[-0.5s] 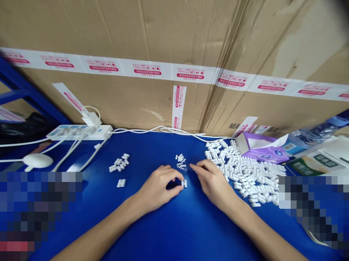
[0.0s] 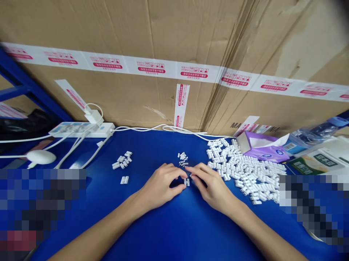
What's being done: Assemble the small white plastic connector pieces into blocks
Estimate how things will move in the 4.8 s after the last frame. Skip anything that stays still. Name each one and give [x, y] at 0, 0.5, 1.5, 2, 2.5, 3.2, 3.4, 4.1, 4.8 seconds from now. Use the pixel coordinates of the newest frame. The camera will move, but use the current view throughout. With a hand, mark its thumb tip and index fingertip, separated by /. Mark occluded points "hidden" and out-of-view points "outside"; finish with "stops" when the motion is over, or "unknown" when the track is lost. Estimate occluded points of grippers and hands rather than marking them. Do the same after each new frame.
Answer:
right hand: [194, 176]/[184, 174] [190, 181]/[187, 184] [189, 186]/[185, 184] [188, 185]/[185, 188] [189, 184]/[184, 187] [191, 180]/[191, 187] [191, 181]/[190, 188] [190, 181]/[190, 187] [194, 182]/[189, 186]

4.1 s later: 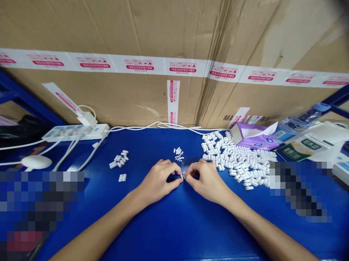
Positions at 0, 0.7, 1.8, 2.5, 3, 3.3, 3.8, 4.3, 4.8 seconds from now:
left hand: [181, 178]/[181, 176] [181, 179]/[181, 178] [181, 179]/[182, 176] [171, 168]/[176, 155] [172, 170]/[177, 156] [172, 168]/[176, 159] [176, 164]/[177, 166] [172, 167]/[175, 167] [172, 169]/[177, 169]
right hand: [186, 174]/[187, 179] [189, 175]/[185, 179] [188, 178]/[185, 178] [188, 173]/[186, 157] [188, 173]/[187, 157] [188, 173]/[187, 157] [188, 173]/[186, 158] [190, 176]/[183, 164] [186, 182]/[181, 172]

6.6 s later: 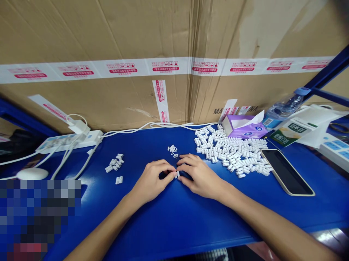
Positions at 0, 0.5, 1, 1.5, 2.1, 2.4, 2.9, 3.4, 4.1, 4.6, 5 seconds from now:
white plastic connector block: [119, 180] [119, 180] [119, 180] [119, 180] [119, 180] [119, 180] [119, 180] [119, 180] [120, 180] [121, 180] [162, 175]
left hand: [176, 172]/[177, 175] [175, 176]/[178, 176] [171, 173]/[173, 165] [172, 186]/[171, 167] [171, 184]/[169, 165] [171, 184]/[169, 165] [171, 184]/[169, 165] [171, 184]/[168, 165] [134, 170]/[133, 165] [117, 182]/[116, 181] [157, 176]/[158, 181]
right hand: [178, 176]/[174, 173] [179, 177]/[175, 174] [179, 176]/[175, 172] [180, 180]/[178, 158] [181, 180]/[180, 161] [182, 180]/[177, 162] [184, 175]/[184, 173] [196, 162]/[197, 155] [179, 187]/[178, 163] stops

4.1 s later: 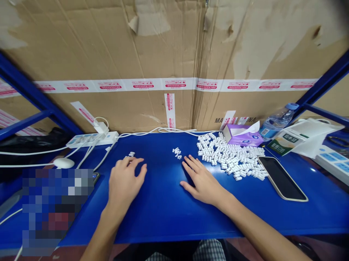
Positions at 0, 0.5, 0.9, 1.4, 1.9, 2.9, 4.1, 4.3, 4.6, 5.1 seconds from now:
white plastic connector block: [131, 173] [132, 173] [167, 172] [175, 170] [176, 167] stops
left hand: [144, 164]/[143, 161] [129, 174]/[128, 174] [163, 171]/[163, 177] [174, 171]/[170, 173] [175, 168]/[175, 166] stops
right hand: [181, 183]/[181, 163] [181, 183]/[181, 164] [181, 183]/[181, 164] [181, 183]/[181, 164] [183, 152]/[180, 156] [182, 160]/[177, 158] [181, 161]/[176, 162] [180, 162]/[176, 163] [180, 164]/[177, 165] [177, 168]/[175, 169]

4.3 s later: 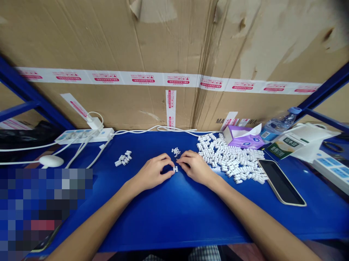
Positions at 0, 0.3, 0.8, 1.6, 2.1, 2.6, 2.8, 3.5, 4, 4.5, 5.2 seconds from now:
left hand: [174, 171]/[175, 169] [174, 171]/[175, 169] [174, 171]/[175, 169] [173, 171]/[175, 169] [174, 171]/[175, 169] [174, 171]/[176, 169] [174, 171]/[175, 166] [170, 165]/[171, 153] [170, 165]/[170, 153] [175, 158]/[178, 156] [178, 157]/[182, 159]
right hand: [180, 163]/[176, 164] [180, 165]/[177, 167] [177, 169]/[175, 171] [178, 169]/[174, 172] [177, 171]/[174, 174] [179, 171]/[173, 168] [180, 173]/[175, 162] [179, 171]/[181, 155] stops

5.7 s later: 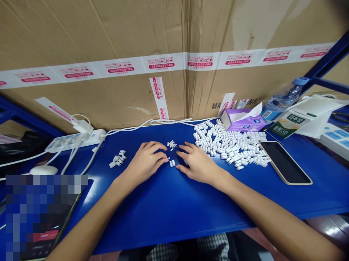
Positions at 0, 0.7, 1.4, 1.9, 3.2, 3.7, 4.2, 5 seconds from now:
left hand: [167, 158]/[167, 159] [167, 161]/[167, 164] [169, 162]/[168, 164] [169, 162]/[169, 163] [168, 162]/[169, 163] [169, 163]/[169, 165] [167, 163]/[169, 165] [171, 166]/[172, 162]
right hand: [177, 166]/[176, 153] [172, 166]/[172, 163] stops

